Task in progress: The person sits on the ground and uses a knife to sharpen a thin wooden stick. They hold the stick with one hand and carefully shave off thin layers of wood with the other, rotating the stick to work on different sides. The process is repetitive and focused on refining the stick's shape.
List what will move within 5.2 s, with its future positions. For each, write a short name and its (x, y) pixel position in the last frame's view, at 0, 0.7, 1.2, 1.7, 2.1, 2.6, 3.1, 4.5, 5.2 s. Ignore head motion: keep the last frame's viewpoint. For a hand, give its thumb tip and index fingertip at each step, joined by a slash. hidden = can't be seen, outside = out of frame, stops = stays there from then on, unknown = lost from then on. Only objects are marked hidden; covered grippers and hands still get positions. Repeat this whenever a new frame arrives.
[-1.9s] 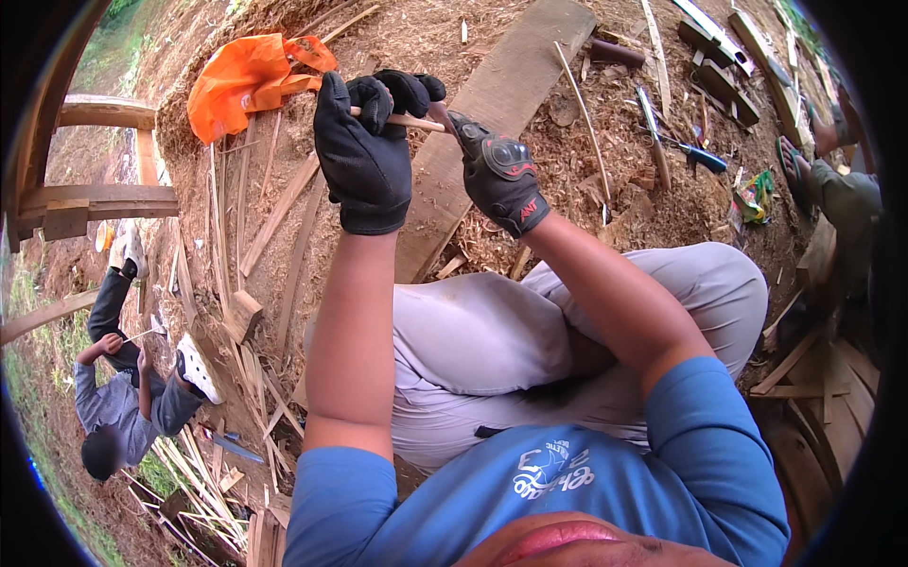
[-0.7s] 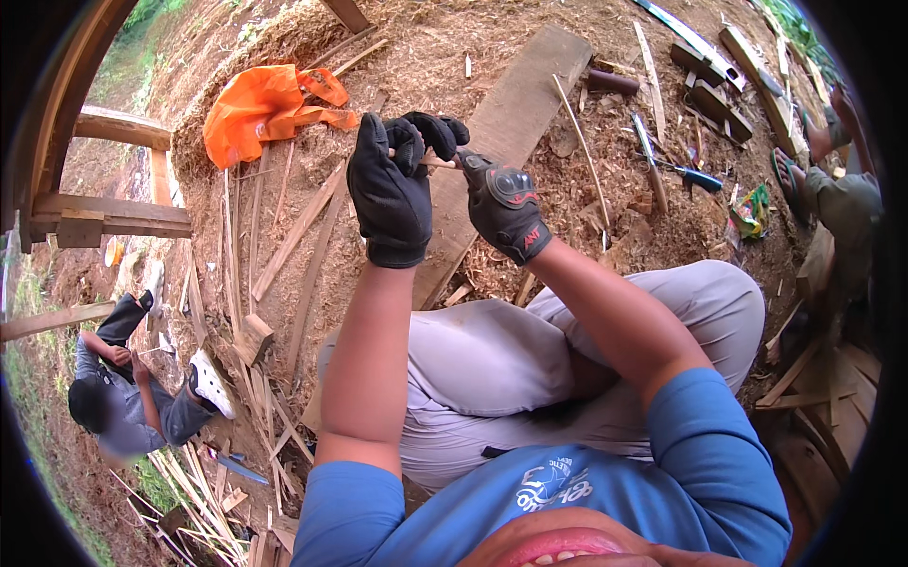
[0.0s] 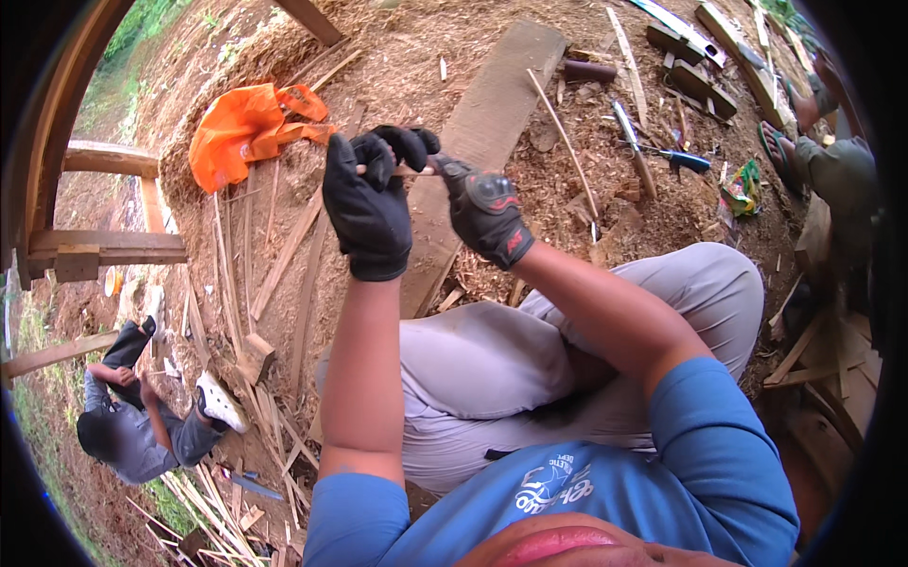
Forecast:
thin wooden stick: (400, 172) (392, 166) (375, 169) (392, 159) (386, 155) (384, 155) (373, 160) hidden (377, 169)
folded brown sandpaper: (433, 163) (522, 79) (489, 91) (478, 97) (462, 121) (424, 154) (413, 146) hidden hidden
left hand: (321, 140)/(376, 179) (287, 139)/(321, 178) (257, 149)/(294, 180) (276, 144)/(320, 155) (291, 132)/(333, 142) (323, 119)/(370, 139) (300, 135)/(348, 161) (351, 97)/(401, 119) (303, 129)/(352, 146)
right hand: (457, 185)/(426, 157) (524, 97)/(521, 83) (500, 107)/(492, 94) (493, 108)/(481, 101) (476, 123)/(465, 116) (441, 168)/(422, 146) (446, 167)/(418, 146) (476, 161)/(460, 144) (493, 171)/(464, 152)

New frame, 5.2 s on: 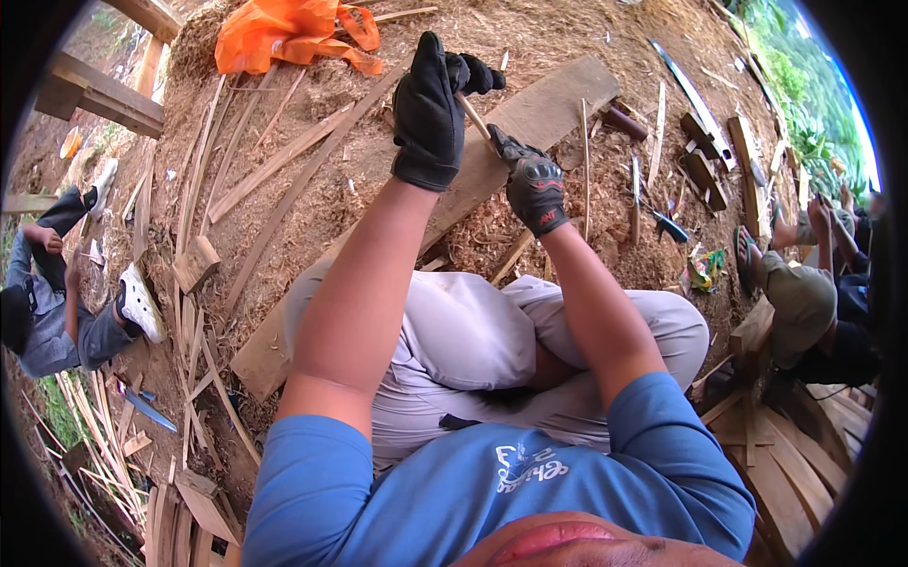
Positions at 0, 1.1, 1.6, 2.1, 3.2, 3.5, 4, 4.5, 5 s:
thin wooden stick: (470, 111) (478, 114) (483, 123) (488, 123) (488, 120) (489, 122) (496, 120) (500, 118) (491, 115)
left hand: (427, 39)/(456, 80) (430, 39)/(460, 82) (448, 40)/(485, 93) (457, 44)/(490, 92) (457, 48)/(486, 94) (454, 47)/(484, 97) (456, 49)/(480, 98) (449, 50)/(482, 98) (433, 46)/(469, 92)
right hand: (518, 165)/(500, 138) (506, 147)/(495, 136) (510, 145)/(497, 137) (511, 145)/(497, 135) (508, 142)/(492, 126) (507, 144)/(492, 126) (504, 149)/(492, 127) (506, 151)/(491, 125) (512, 162)/(494, 122)

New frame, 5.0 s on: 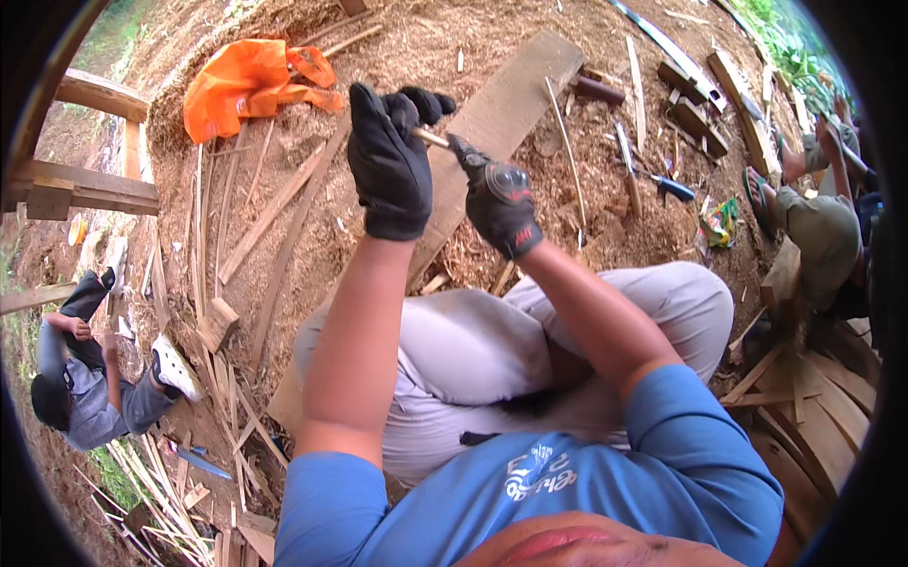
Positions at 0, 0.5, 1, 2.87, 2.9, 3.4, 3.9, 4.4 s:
folded brown sandpaper: (457, 140) (454, 142) (451, 143) hidden hidden (428, 141) (445, 142) (461, 144)
left hand: (346, 87)/(399, 119) (338, 90)/(390, 125) (337, 90)/(391, 123) (322, 102)/(385, 137) (322, 104)/(385, 138) (320, 103)/(386, 126) (319, 106)/(388, 129) (343, 94)/(399, 138)

